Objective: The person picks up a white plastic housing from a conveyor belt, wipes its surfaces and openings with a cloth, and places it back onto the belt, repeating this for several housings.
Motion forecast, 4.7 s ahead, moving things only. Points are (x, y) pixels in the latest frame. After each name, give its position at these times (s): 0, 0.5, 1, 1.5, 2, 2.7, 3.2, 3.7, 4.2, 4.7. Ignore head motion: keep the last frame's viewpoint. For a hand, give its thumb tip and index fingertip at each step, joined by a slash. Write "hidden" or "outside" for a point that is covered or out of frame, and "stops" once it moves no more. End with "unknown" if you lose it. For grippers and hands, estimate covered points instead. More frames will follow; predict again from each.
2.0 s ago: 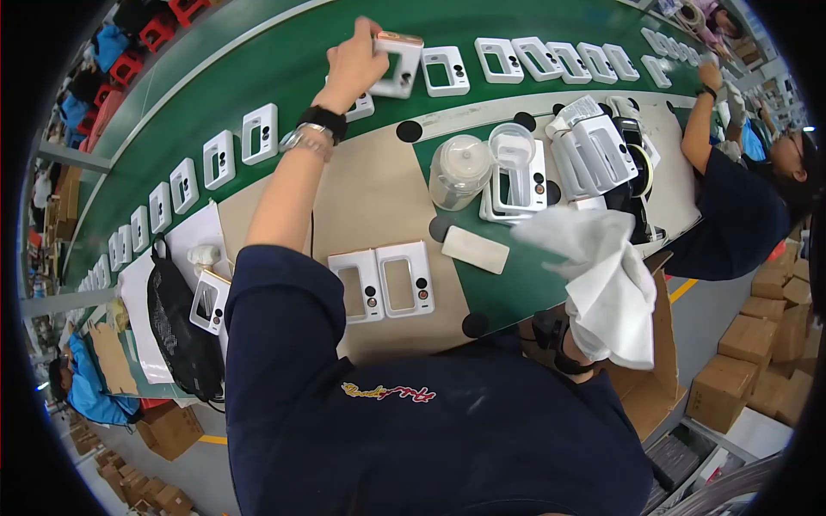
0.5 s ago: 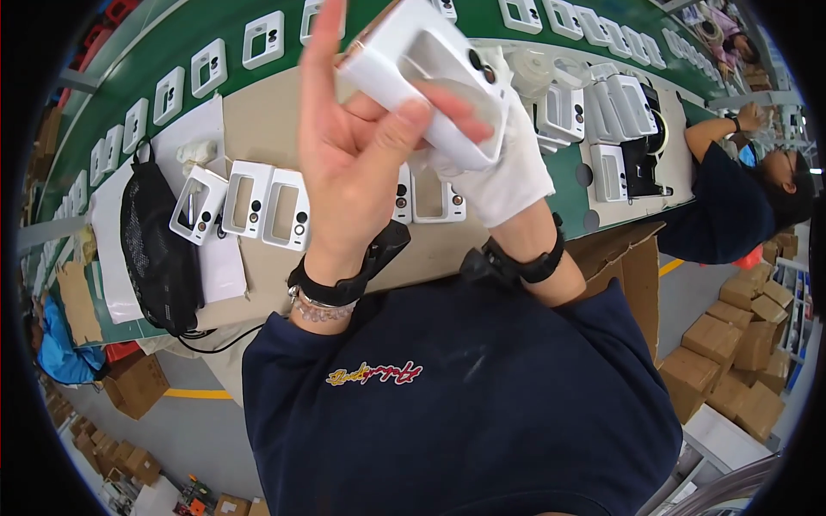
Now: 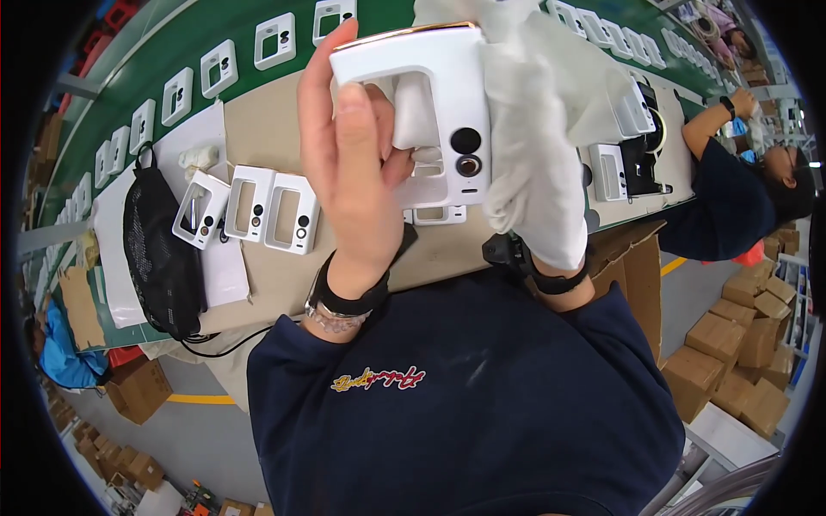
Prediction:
white wiping cloth: (542, 90) (523, 128) (507, 122) (590, 172) (606, 190) (417, 75) (400, 72) (450, 152) (523, 153) (500, 221)
white plastic housing: (413, 119) (412, 138) (380, 107) (392, 41) (517, 13) stops
white plastic housing: (401, 1) (401, 1) (401, 1) (401, 1) (381, 13) (379, 59) (380, 166) (371, 106) (412, 117) (453, 139)
left hand: (363, 92)/(365, 34) (347, 97)/(369, 47) (304, 101)/(314, 60) (390, 40)/(379, 29) outside (421, 92)/(369, 3) (390, 135)/(363, 52) (342, 107)/(308, 77) (389, 99)/(378, 99) (445, 119)/(428, 113)
right hand: (514, 135)/(494, 92) (538, 117)/(512, 79) (437, 150)/(433, 126) (579, 165)/(578, 137) (608, 182)/(607, 158) (433, 110)/(431, 54) (444, 149)/(435, 89) (401, 166)/(462, 77) (520, 171)/(524, 134) (517, 229)/(510, 195)

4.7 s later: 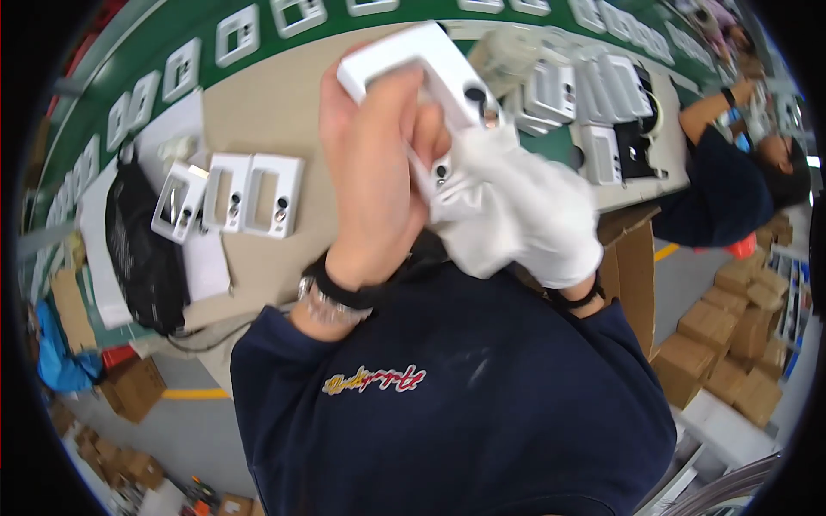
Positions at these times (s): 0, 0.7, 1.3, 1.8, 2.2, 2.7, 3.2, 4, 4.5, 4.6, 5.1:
white wiping cloth: (480, 200) (556, 199) (536, 199) (528, 187) (632, 209) (420, 70) (479, 104) (403, 21) (516, 138) (512, 134) (667, 187)
white plastic housing: (423, 110) (560, 158) (543, 159) (523, 137) stops
white plastic housing: (372, 4) (372, 4) (372, 4) (372, 4) outside (268, 43) (282, 94) (359, 155) (365, 108) (385, 117) outside
flat off-white rectangular pad: hidden (489, 143) (460, 164) stops
left hand: (412, 84)/(393, 81) (499, 191)/(523, 159) (479, 147)/(493, 118) outside outside (280, 66)/(277, 57) (239, 106)/(229, 91) (326, 150)/(286, 54) (310, 104)/(308, 75) (340, 107)/(351, 79) outside
right hand: (500, 209)/(490, 170) (568, 206)/(570, 202) (549, 207)/(552, 202) (538, 190)/(534, 170) (685, 231)/(680, 200) (335, 90)/(399, 7) (460, 134)/(456, 69) (445, 64)/(385, 62) (428, 180)/(418, 141) (467, 171)/(454, 119) (665, 220)/(656, 144)

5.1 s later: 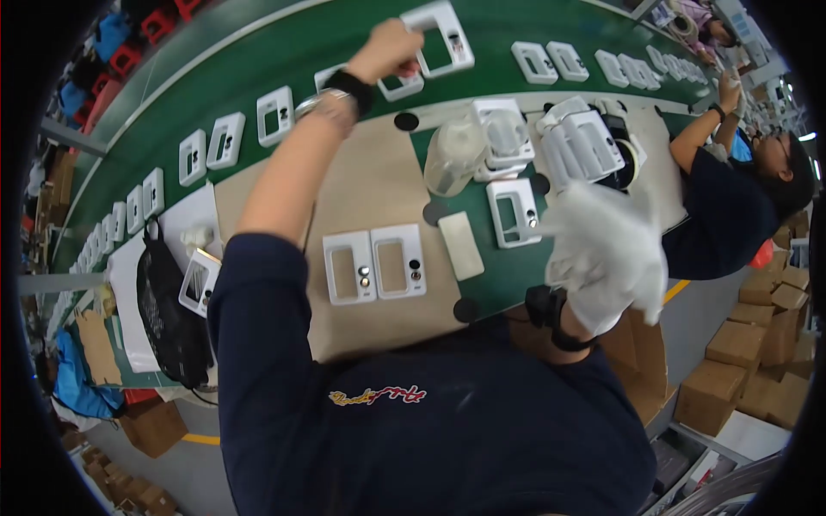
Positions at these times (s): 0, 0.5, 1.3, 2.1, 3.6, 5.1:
white wiping cloth: (604, 245) (583, 248) (368, 184) (395, 258) (462, 157) (494, 188)
white plastic housing: (439, 39) (463, 74) stops
white plastic housing: (400, 83) (405, 70) (369, 261) (356, 273) (353, 222) (345, 254)
left hand: (427, 42)/(422, 56) (386, 55)/(380, 27) (345, 254)/(329, 188) (312, 272)/(312, 213) (305, 220)/(314, 180) (250, 233)/(276, 214)
right hand: (600, 276)/(595, 208) (578, 259)/(595, 228) (357, 204)/(348, 174) (384, 240)/(383, 178) (480, 188)/(466, 156) (528, 173)/(513, 137)

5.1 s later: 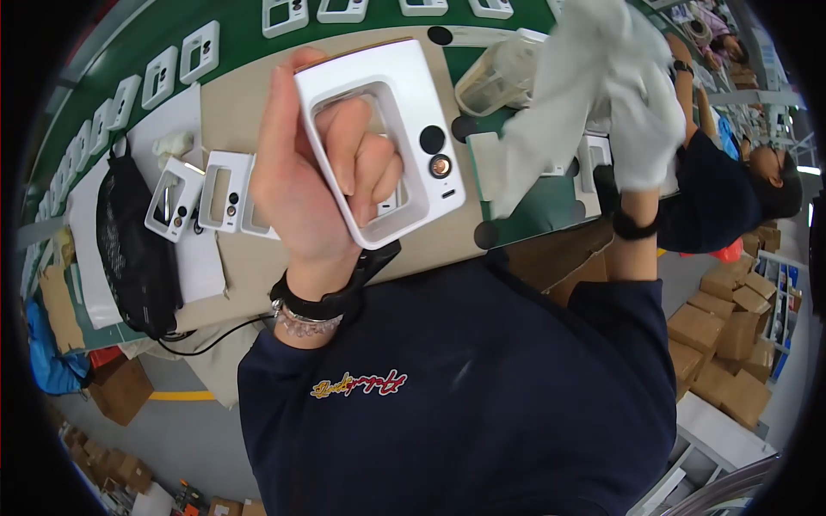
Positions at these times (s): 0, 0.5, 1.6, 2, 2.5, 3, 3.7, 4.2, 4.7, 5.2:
white wiping cloth: (561, 103) (515, 63) (458, 175) (572, 120) (502, 61) (466, 166) (461, 194) (519, 55) (517, 49) (396, 76)
white plastic housing: (381, 142) (374, 119) (415, 193) (417, 163) (425, 99) (406, 142) (418, 217) (429, 157) (422, 120) (435, 184)
left hand: (277, 82)/(338, 52) (274, 61)/(336, 32) (400, 100)/(414, 83) (346, 72)/(394, 47) (379, 137)/(320, 80) (353, 72)/(410, 49) (378, 177)/(452, 145) (368, 72)/(464, 50) (352, 41)/(463, 20) (339, 105)/(446, 83)
right hand: (598, 99)/(596, 63) (559, 74)/(535, 58) (504, 136)/(454, 89) (532, 146)/(509, 69) (431, 165)/(406, 93) (479, 215)/(455, 158) (495, 162)/(455, 100) (561, 68)/(549, 39) (551, 71)/(530, 44) (489, 139)/(458, 68)

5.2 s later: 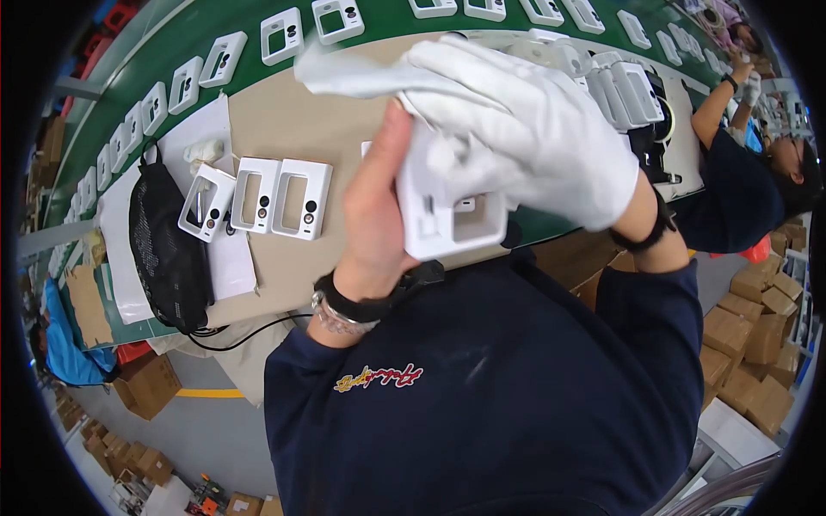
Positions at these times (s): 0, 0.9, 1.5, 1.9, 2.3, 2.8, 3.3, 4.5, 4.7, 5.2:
white wiping cloth: (407, 90) (570, 194) (624, 197) (648, 110) (490, 107) (422, 127) (490, 135) (383, 265) (519, 232) (607, 126)
white plastic housing: (452, 187) outside (434, 5) stops
white plastic housing: (337, 18) (337, 18) (376, 11) (451, 73) (327, 224) (302, 129) (370, 154) (355, 160) (365, 158) (408, 6)
left hand: (358, 119)/(452, 94) outside (362, 3)/outside (426, 55)/outside (327, 193)/(335, 115) (284, 147)/(263, 110) (337, 139)/(350, 109) (284, 145)/(371, 103) (306, 137)/(402, 80) outside/(402, 1)
right hand: (498, 143)/(460, 81) (569, 215)/(563, 175) (628, 204)/(629, 179) (566, 127)/(561, 88) (505, 132)/(482, 68) (381, 164)/(383, 136) (448, 168)/(469, 114) (435, 310)/(364, 296) (463, 279)/(401, 234) (584, 130)/(596, 91)

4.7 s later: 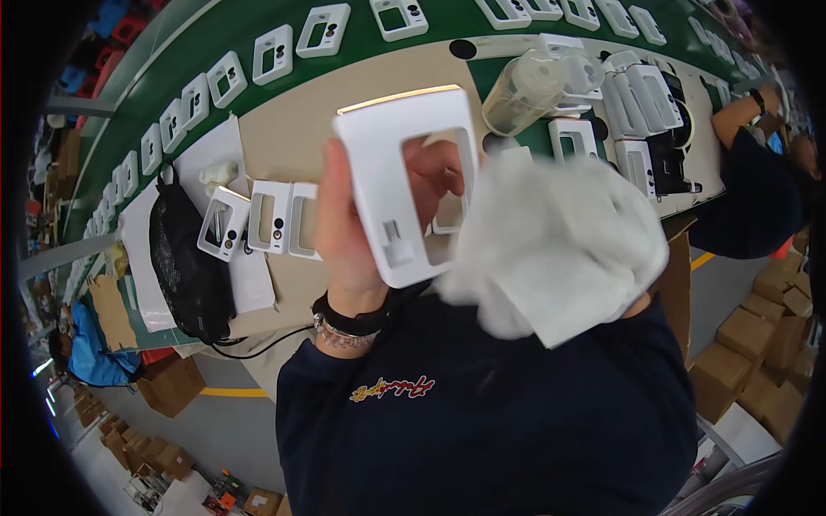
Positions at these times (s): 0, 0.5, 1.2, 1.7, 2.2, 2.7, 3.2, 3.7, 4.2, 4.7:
white wiping cloth: (549, 245) (628, 136) (650, 178) (664, 191) (504, 103) (514, 131) (501, 112) (435, 213) (477, 131) (665, 186)
white plastic housing: (410, 184) (429, 20) (508, 3) stops
white plastic housing: (399, 17) (399, 17) (426, 16) (432, 21) (437, 179) (436, 181) (393, 142) (383, 139) (442, 162) (471, 0)
left hand: (347, 159)/(434, 99) outside/(421, 10) (414, 10)/outside outside (451, 149)/(428, 94) (340, 142)/(388, 117) (306, 144)/(373, 126) (327, 119)/(397, 97) (407, 99)/(442, 82) outside
right hand: (497, 288)/(443, 251) (606, 140)/(616, 101) (670, 168)/(661, 139) (682, 191)/(684, 146) (480, 108)/(480, 74) (489, 112)/(474, 96) (492, 111)/(447, 117) (427, 221)/(417, 174) (518, 140)/(509, 63) (693, 170)/(690, 139)

